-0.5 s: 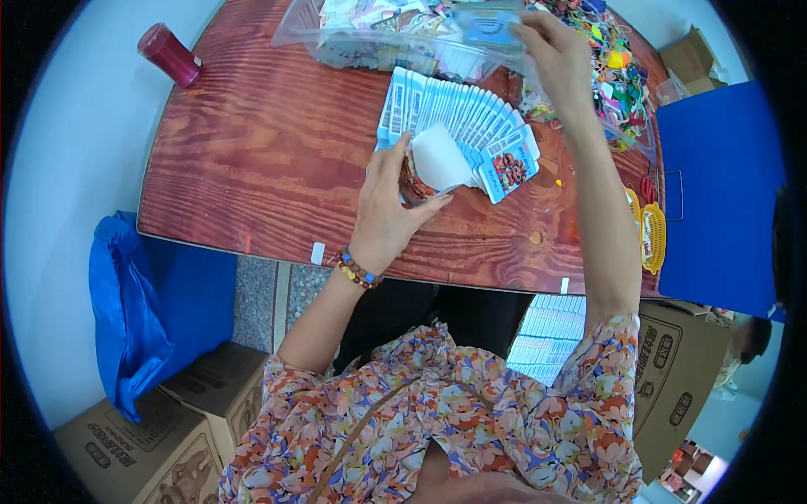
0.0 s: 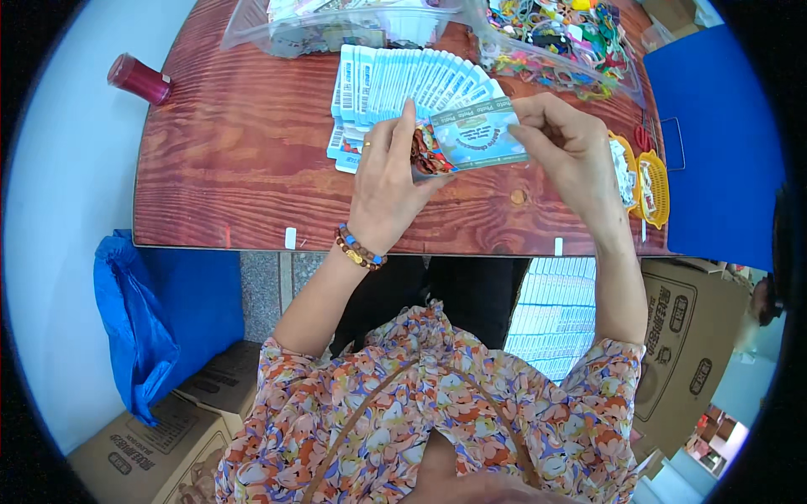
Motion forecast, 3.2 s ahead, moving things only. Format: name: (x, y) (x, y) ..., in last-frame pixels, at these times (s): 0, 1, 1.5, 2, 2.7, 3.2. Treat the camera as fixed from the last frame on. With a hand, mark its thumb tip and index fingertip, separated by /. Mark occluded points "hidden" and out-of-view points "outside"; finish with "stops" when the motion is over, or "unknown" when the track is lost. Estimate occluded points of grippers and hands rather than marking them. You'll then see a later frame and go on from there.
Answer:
small printed carton with white flap: (430, 151) (456, 164) (443, 159) (460, 152) (450, 148) (474, 106)
small pinkish-brown trinket: hidden hidden hidden (545, 19) (517, 14) (509, 64)
left hand: (443, 176)/(410, 100) (457, 197)/(434, 132) (443, 194)/(417, 126) (459, 186)/(438, 116) (455, 182)/(426, 115) (477, 136)/(445, 80)
right hand: (517, 130)/(515, 112) (536, 23)/(527, 13) (525, 17)/(514, 8) (547, 3)/outside (519, 8)/(522, 13) (525, 43)/(524, 50)

